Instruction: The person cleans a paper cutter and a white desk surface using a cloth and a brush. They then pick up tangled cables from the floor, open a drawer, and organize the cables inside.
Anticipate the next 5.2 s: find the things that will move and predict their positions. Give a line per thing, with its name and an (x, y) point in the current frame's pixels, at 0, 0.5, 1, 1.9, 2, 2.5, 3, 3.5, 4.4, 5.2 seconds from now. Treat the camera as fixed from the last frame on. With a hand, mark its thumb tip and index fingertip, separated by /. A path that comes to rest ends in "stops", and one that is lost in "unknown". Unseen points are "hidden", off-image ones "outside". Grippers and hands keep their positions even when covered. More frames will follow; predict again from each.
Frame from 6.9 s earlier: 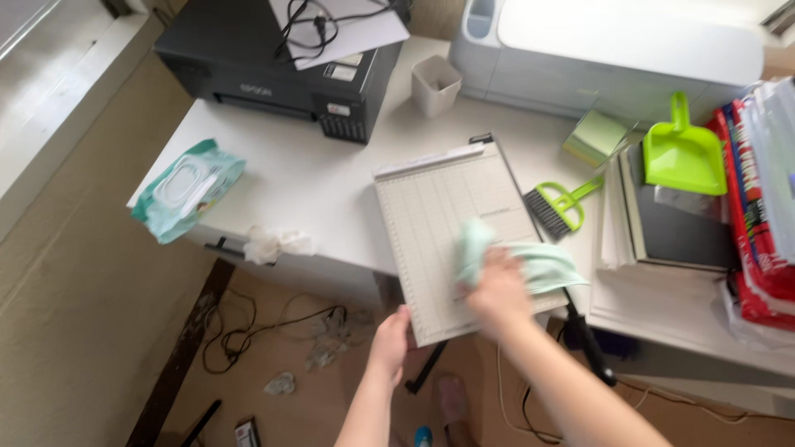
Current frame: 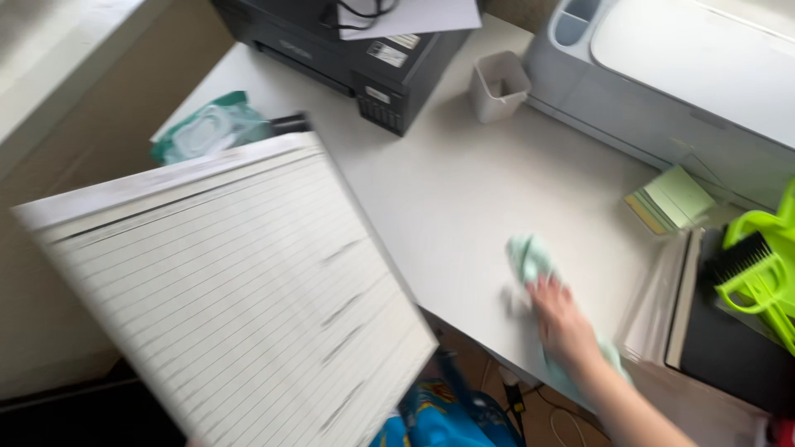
white paper cutter: hidden (478, 268) (460, 224) stops
mint green cloth: (553, 298) hidden hidden (358, 161) (306, 140) (374, 267) hidden hidden hidden (490, 252)
teal pack of wet wipes: (209, 130) (209, 130) (209, 130) (170, 169) (95, 191) (171, 147) (305, 147) stops
crumpled white wet wipe: hidden hidden hidden (312, 108) (251, 112) (342, 250) hidden hidden hidden (456, 242)
tangled black and cream cables: hidden (217, 266) (217, 266) (217, 266) (217, 266) (217, 266) (217, 266) (217, 266) (260, 322) (269, 444)

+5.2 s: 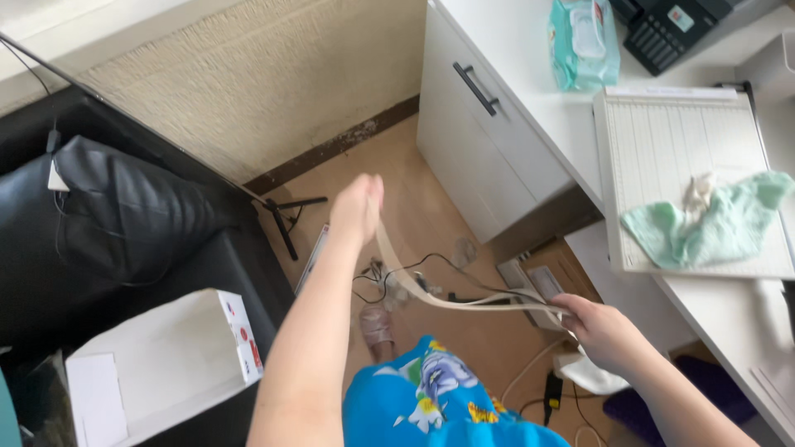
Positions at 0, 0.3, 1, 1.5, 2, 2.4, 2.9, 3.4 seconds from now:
tangled black and cream cables: (429, 288) (414, 326) (445, 251) (277, 77) (356, 208) (394, 253) (388, 251) (380, 250)
black T-shaped guide bar: (478, 299) (478, 299) (478, 299) (478, 299) (478, 299) (478, 299) (558, 252) (681, 179)
left hand: (375, 191)/(372, 212) (391, 163)/(396, 177) (411, 216)/(418, 219) (171, 1)/(184, 6) (360, 191)/(357, 197) (408, 247)/(397, 240) unknown
right hand: (573, 316)/(558, 297) (567, 324)/(559, 320) (428, 273)/(437, 254) (502, 283)/(501, 278) (497, 393)/(497, 395) (482, 344)/(488, 340) unknown

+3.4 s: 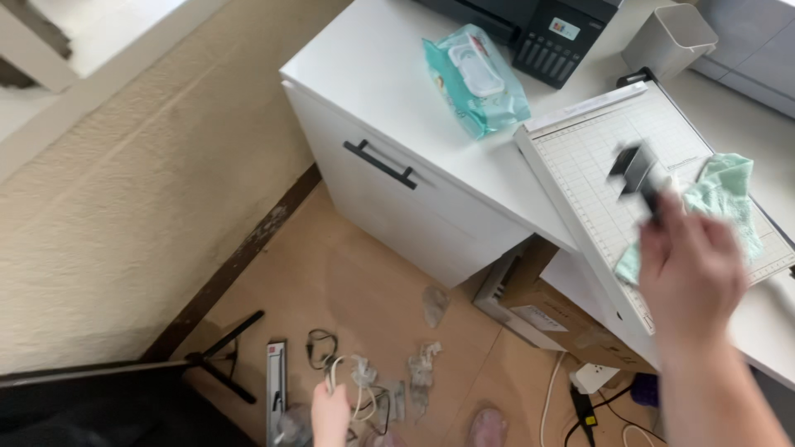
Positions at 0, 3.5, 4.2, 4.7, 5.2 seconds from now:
tangled black and cream cables: (342, 379) (287, 358) outside outside outside
left hand: (342, 398)/(340, 395) (276, 359)/(276, 362) outside outside outside

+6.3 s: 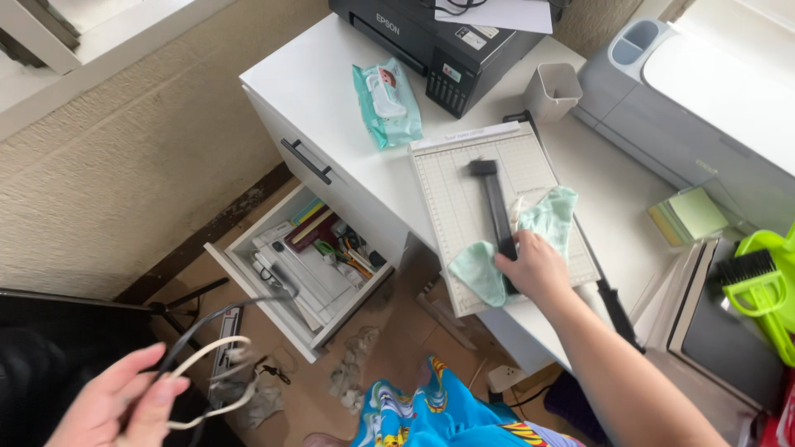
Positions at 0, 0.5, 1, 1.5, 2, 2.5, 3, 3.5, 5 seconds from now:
crumpled white wet wipe: (522, 209) (542, 189) (488, 175) (146, 391) (275, 368) (313, 378) (415, 253) hidden outside
tangled black and cream cables: (211, 360) (191, 385) (190, 400) outside outside outside outside outside outside
left hand: (170, 391)/(163, 357) (146, 365)/(151, 356) (144, 359)/(165, 354) (14, 445)/outside outside (219, 444)/(239, 444) outside outside outside
right hand: (498, 261)/(518, 246) (544, 202)/(536, 195) (521, 133)/(514, 142) (162, 393)/(188, 393) (283, 359)/(311, 354) (349, 354)/(332, 353) (411, 206)/(414, 239) (441, 301)/(476, 287) (420, 428)/outside

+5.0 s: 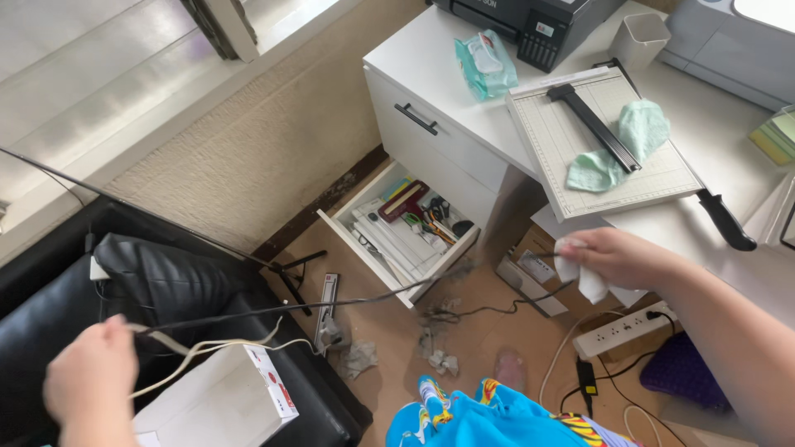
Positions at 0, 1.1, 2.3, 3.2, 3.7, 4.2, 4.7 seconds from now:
crumpled white wet wipe: (580, 271) (637, 226) (563, 310) (481, 297) (490, 260) (436, 322) (456, 328)
tangled black and cream cables: (267, 325) (301, 365) (380, 301) (472, 343) (465, 355) (445, 367) (447, 332)
left hand: (115, 326)/(115, 352) (117, 421)/(121, 414) (330, 303)/(296, 325) (495, 326)/(460, 314) (450, 328)/(456, 346) (470, 331)/(468, 324) (442, 314)/(423, 314)
right hand: (560, 254)/(570, 284) (616, 214)/(621, 234) (531, 307)/(556, 317) (467, 273)/(478, 307) (551, 202)/(539, 210) (458, 317)/(417, 322) (443, 293)/(450, 308)

